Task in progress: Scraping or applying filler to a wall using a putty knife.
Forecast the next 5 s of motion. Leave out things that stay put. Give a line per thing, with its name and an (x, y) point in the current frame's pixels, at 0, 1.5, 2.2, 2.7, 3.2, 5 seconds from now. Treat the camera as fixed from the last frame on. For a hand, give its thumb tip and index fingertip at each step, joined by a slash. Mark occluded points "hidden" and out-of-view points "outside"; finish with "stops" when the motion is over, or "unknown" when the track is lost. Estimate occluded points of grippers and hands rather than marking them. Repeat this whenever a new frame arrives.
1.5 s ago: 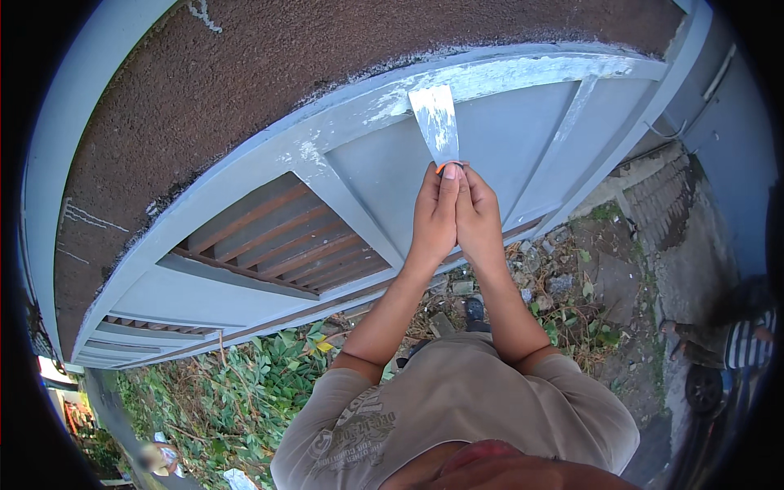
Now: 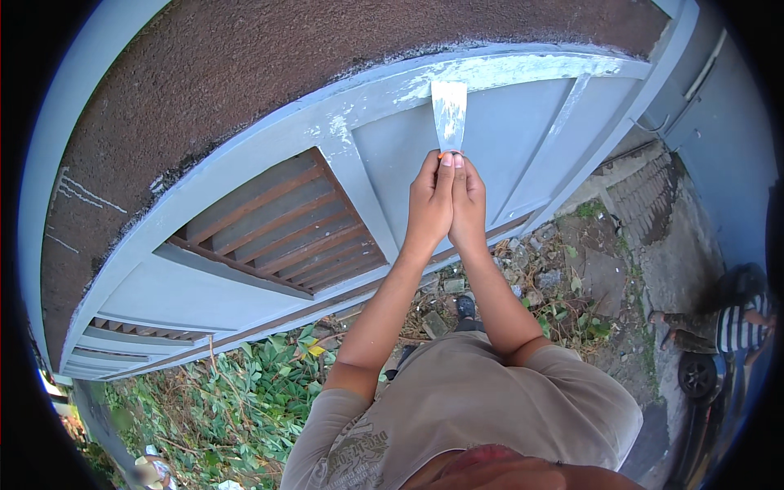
putty knife with black and orange handle: (450, 137) (457, 140) (473, 84) (518, 196) (559, 280) (508, 106)
left hand: (448, 156)/(460, 160) (454, 161)/(467, 166) (462, 111)/(471, 128) (409, 301)/(420, 307) (347, 301)/(336, 295) (399, 396)/(394, 387)
right hand: (458, 159)/(439, 165) (466, 162)/(444, 167) (474, 121)/(448, 123) (536, 225)/(541, 204) (538, 286)/(538, 282) (586, 90)/(547, 102)

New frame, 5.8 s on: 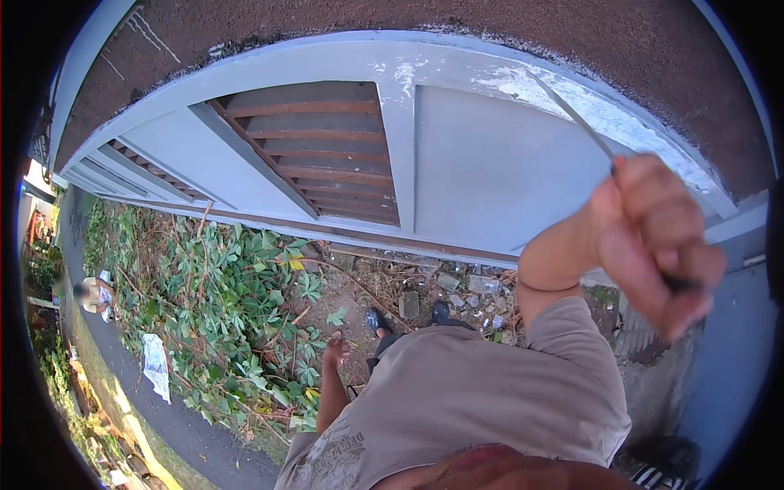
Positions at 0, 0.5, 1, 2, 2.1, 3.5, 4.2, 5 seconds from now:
putty knife with black and orange handle: (605, 152) (609, 147) (561, 115) (613, 165) (619, 162) (643, 232) (649, 205) (477, 94)
left hand: (341, 341)/(343, 342) (355, 334)/(360, 336) (358, 350)/(362, 350) (360, 348)/(366, 350) (361, 346)/(367, 349) (344, 336)/(352, 336) (346, 335)/(353, 334) (352, 337)/(359, 338)
right hand: (690, 318)/(665, 253) (684, 278)/(660, 244) (635, 180)/(626, 173) (632, 168)/(619, 185) (641, 189)/(631, 197) (594, 157)/(593, 160) (607, 246)/(619, 227) (610, 166)/(601, 177)

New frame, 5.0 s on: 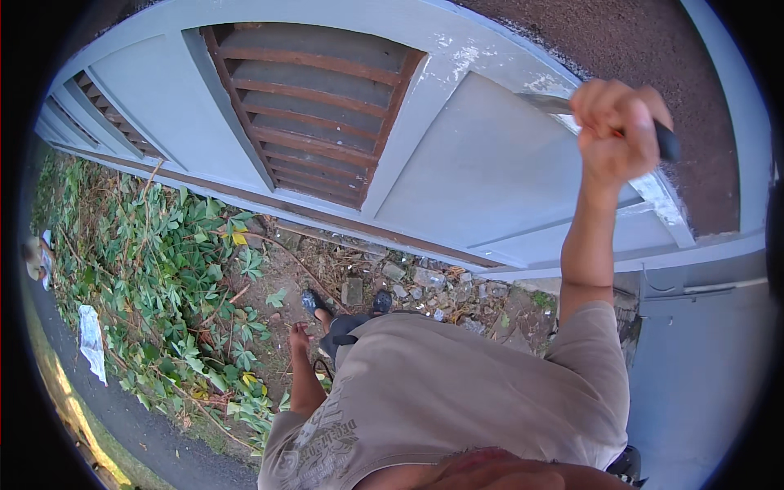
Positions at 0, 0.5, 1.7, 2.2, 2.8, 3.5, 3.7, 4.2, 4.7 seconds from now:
putty knife with black and orange handle: (573, 109) (571, 117) (468, 246) (480, 218) (394, 195) (419, 263) (421, 258) (426, 238) (434, 190)
left hand: (297, 321)/(304, 322) (297, 324)/(302, 323) (293, 288)/(294, 291) (298, 300)/(300, 299) (271, 249)/(274, 251) (366, 207)/(386, 214) (355, 209)/(376, 214) (329, 195)/(345, 194) (312, 202)/(325, 197)
right hand: (675, 207)/(652, 209) (600, 162)/(594, 177) (478, 270)/(482, 262) (442, 249)/(453, 228) (394, 220)/(372, 209) (402, 279)/(421, 280) (406, 275)/(422, 274) (423, 260)/(434, 256) (441, 211)/(454, 208)

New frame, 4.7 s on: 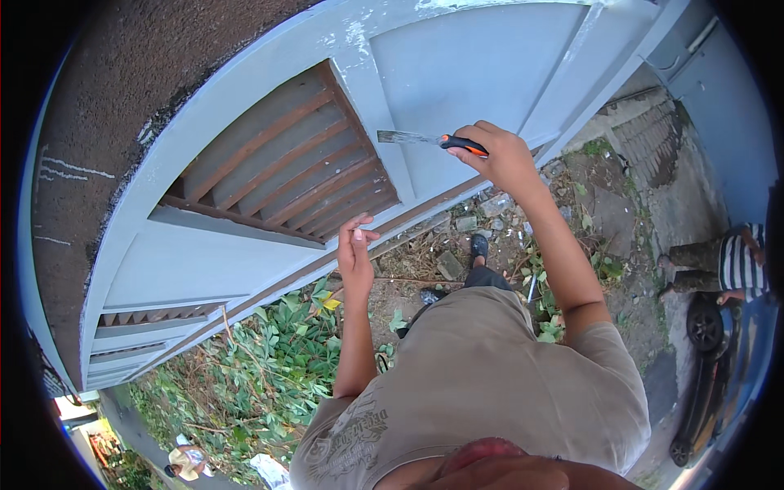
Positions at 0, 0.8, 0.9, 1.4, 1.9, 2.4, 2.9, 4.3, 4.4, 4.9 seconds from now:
putty knife with black and orange handle: (434, 141) (415, 171) (402, 168) (461, 156) (460, 207) (474, 213) (487, 211) (503, 24) (501, 17) (488, 17)
left hand: (358, 230)/(363, 218) (345, 239)/(350, 227) (347, 235)/(353, 221) (353, 230)/(351, 217) (403, 194)/(399, 184) (401, 193)/(405, 193) (405, 201)/(399, 187) (408, 177)/(389, 159) (412, 169)/(395, 152) (421, 169)/(405, 157)
right hand: (453, 151)/(460, 140) (441, 176)/(442, 181) (430, 159)/(428, 168) (479, 167)/(481, 166) (482, 215)/(483, 212) (494, 227)/(491, 221) (505, 227)/(504, 223) (509, 36)/(501, 48) (502, 32)/(494, 43) (486, 33)/(479, 43)

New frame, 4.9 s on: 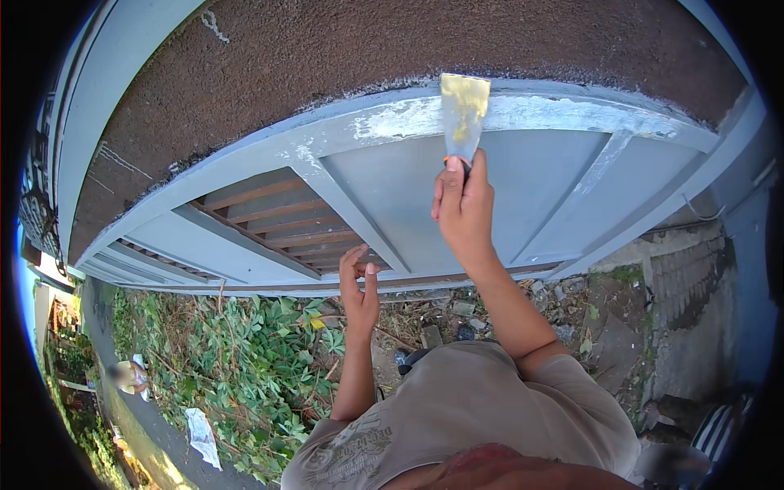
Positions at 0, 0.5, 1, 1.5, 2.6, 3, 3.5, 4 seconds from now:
putty knife with black and orange handle: (461, 142) (431, 145) (422, 164) (478, 155) (476, 169) (463, 162) (430, 174) (424, 201)
left hand: (373, 265)/(366, 249) (363, 280)/(361, 262) (324, 295)/(324, 280) (304, 304)/(306, 290) (303, 309)/(303, 294) (311, 311)/(311, 294) stops
right hand: (446, 163)/(444, 170) (429, 156)/(433, 163) (414, 170)/(410, 177) (451, 155)/(445, 162) (457, 171)/(447, 176) (448, 162)/(442, 168) (430, 174)/(430, 187) (419, 196)/(415, 207)

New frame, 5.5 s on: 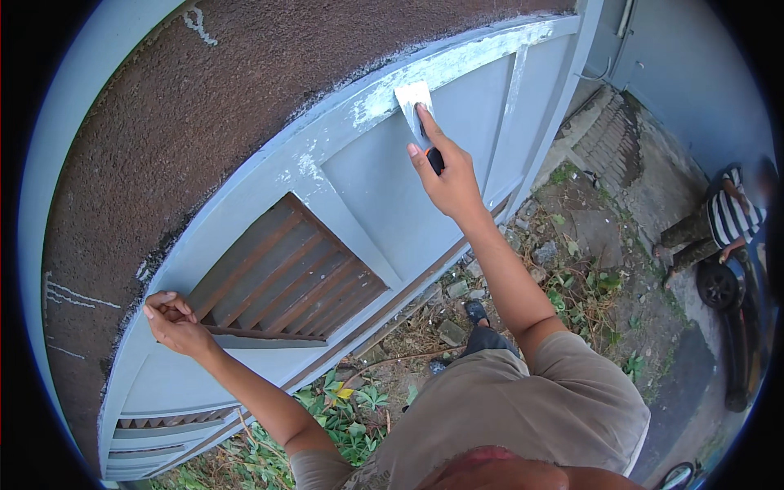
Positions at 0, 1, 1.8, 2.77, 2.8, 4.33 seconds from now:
putty knife with black and orange handle: (423, 129) (442, 140) (505, 259) (482, 287) (480, 287) (533, 122)
left hand: (144, 308)/(171, 295) (140, 305)/(166, 286) (138, 283)/(161, 269) (295, 326)/(310, 327) (303, 327)/(318, 329) (466, 169)/(454, 162)
right hand: (414, 149)/(423, 109) (424, 135)/(449, 108) (506, 241)/(499, 242) (478, 298)/(480, 301) (478, 301)/(484, 303) (543, 131)/(531, 134)

